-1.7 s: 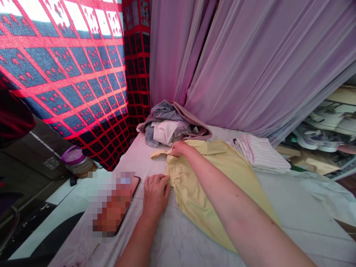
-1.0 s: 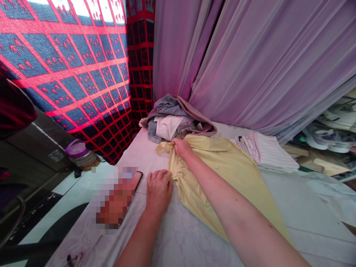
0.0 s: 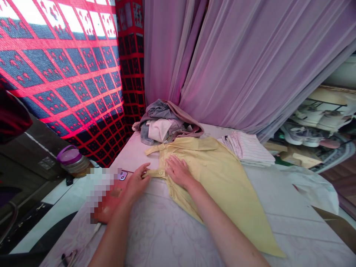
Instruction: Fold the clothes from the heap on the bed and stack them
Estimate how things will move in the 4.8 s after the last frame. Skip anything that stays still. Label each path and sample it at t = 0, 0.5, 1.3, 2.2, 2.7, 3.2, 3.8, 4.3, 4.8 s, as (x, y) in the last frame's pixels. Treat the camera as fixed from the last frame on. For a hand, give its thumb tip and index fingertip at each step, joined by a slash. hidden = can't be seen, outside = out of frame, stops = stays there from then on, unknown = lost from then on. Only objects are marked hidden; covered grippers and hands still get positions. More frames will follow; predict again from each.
left hand: (149, 175)/(150, 164) (134, 172)/(138, 161) (172, 185)/(175, 183) (179, 207)/(179, 208) (199, 210)/(200, 211) (200, 210)/(198, 211) (197, 213)/(200, 200) (199, 198)/(197, 193) (203, 195)/(201, 180)
right hand: (167, 169)/(166, 160) (177, 197)/(172, 188) (175, 212)/(172, 200) (247, 204)/(238, 201) (232, 216)/(228, 217) (222, 218)/(225, 226) (220, 220)/(218, 222) (232, 211)/(227, 213) (240, 207)/(234, 210)

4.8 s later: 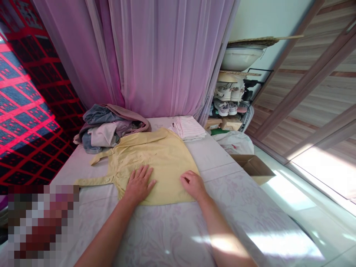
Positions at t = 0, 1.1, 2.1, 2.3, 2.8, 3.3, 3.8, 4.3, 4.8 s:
left hand: (155, 180)/(153, 169) (149, 179)/(149, 169) (161, 178)/(159, 168) (161, 178)/(159, 168) (162, 179)/(160, 168) (162, 179)/(161, 168) (161, 179)/(160, 168) (149, 177)/(145, 166) (150, 179)/(144, 167)
right hand: (182, 177)/(179, 181) (201, 174)/(200, 173) (178, 145)/(182, 146) (179, 145)/(181, 146) (159, 146)/(158, 144) (149, 145)/(149, 146) (146, 151)/(143, 152) (136, 149)/(136, 146) (138, 144)/(137, 145)

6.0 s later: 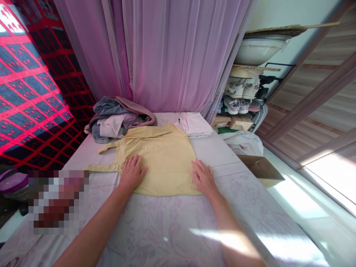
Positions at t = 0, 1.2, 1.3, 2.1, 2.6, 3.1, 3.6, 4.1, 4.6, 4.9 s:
yellow dress with buttoned straps: (160, 158) (158, 156) (157, 156) (158, 156) (157, 151) stops
left hand: (145, 168)/(142, 159) (157, 194)/(160, 190) (157, 194)/(160, 190) (157, 196)/(156, 190) (131, 170)/(129, 174) (132, 159)/(129, 161) (131, 160)/(129, 159) (158, 168)/(157, 159) (148, 169)/(145, 158) (137, 176)/(137, 167)
right hand: (192, 173)/(190, 164) (177, 197)/(175, 178) (181, 196)/(181, 178) (204, 187)/(193, 179) (197, 162)/(196, 165) (193, 155)/(194, 157) (192, 154)/(193, 157) (180, 157)/(178, 151) (181, 161)/(183, 153) (187, 169)/(185, 160)

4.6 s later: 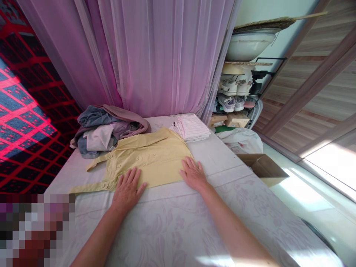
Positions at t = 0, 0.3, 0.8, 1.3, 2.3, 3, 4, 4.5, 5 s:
yellow dress with buttoned straps: (149, 159) (150, 161) (150, 162) (153, 174) (153, 172) (153, 175) (150, 176) (150, 177) (147, 180)
left hand: (145, 184)/(141, 171) (133, 193)/(132, 183) (129, 189)/(130, 191) (136, 200)/(134, 205) (157, 202)/(154, 183) (157, 202)/(153, 183) (104, 198)/(105, 192) (103, 199)/(103, 196) (101, 196)/(101, 191)
right hand: (180, 170)/(181, 161) (188, 179)/(185, 168) (194, 173)/(191, 174) (197, 189)/(196, 193) (191, 153)/(192, 155) (183, 186)/(181, 173) (186, 184)/(185, 173) stops

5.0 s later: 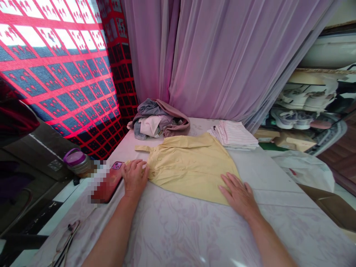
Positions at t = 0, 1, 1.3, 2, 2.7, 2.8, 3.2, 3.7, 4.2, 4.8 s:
left hand: (149, 167)/(148, 164) (169, 181)/(171, 172) (168, 181)/(170, 171) (168, 179)/(170, 170) stops
right hand: (221, 186)/(221, 176) (222, 186)/(221, 177) (221, 186)/(220, 176) (220, 183)/(219, 173) (219, 183)/(219, 172) (219, 183)/(219, 173) (219, 184)/(219, 173) (220, 185)/(219, 174) (220, 185)/(219, 174) (234, 182)/(238, 177)

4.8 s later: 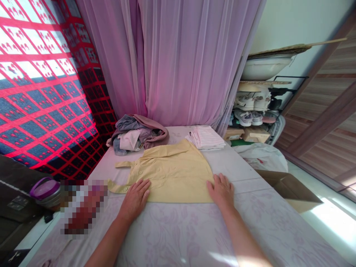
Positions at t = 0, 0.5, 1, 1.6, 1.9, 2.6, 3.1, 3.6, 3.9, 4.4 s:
yellow dress with buttoned straps: (171, 173) (171, 173) (173, 173) (175, 176) (176, 177) (173, 177) (172, 174) (174, 178) (173, 178) (171, 181)
left hand: (148, 191)/(151, 183) (145, 171)/(147, 168) (152, 154)/(152, 147) (154, 173)/(158, 173) (153, 177)/(161, 174) (148, 169)/(154, 165) (145, 149)/(148, 147) (145, 161)/(148, 159) (145, 164)/(149, 164) (165, 161)/(163, 156)
right hand: (209, 181)/(213, 176) (211, 182)/(212, 176) (210, 183)/(211, 177) (210, 169)/(209, 161) (196, 149)/(195, 141) (192, 146)/(190, 147) (202, 141)/(198, 143) (199, 157)/(198, 152) (204, 165)/(203, 154) (171, 159)/(171, 154)

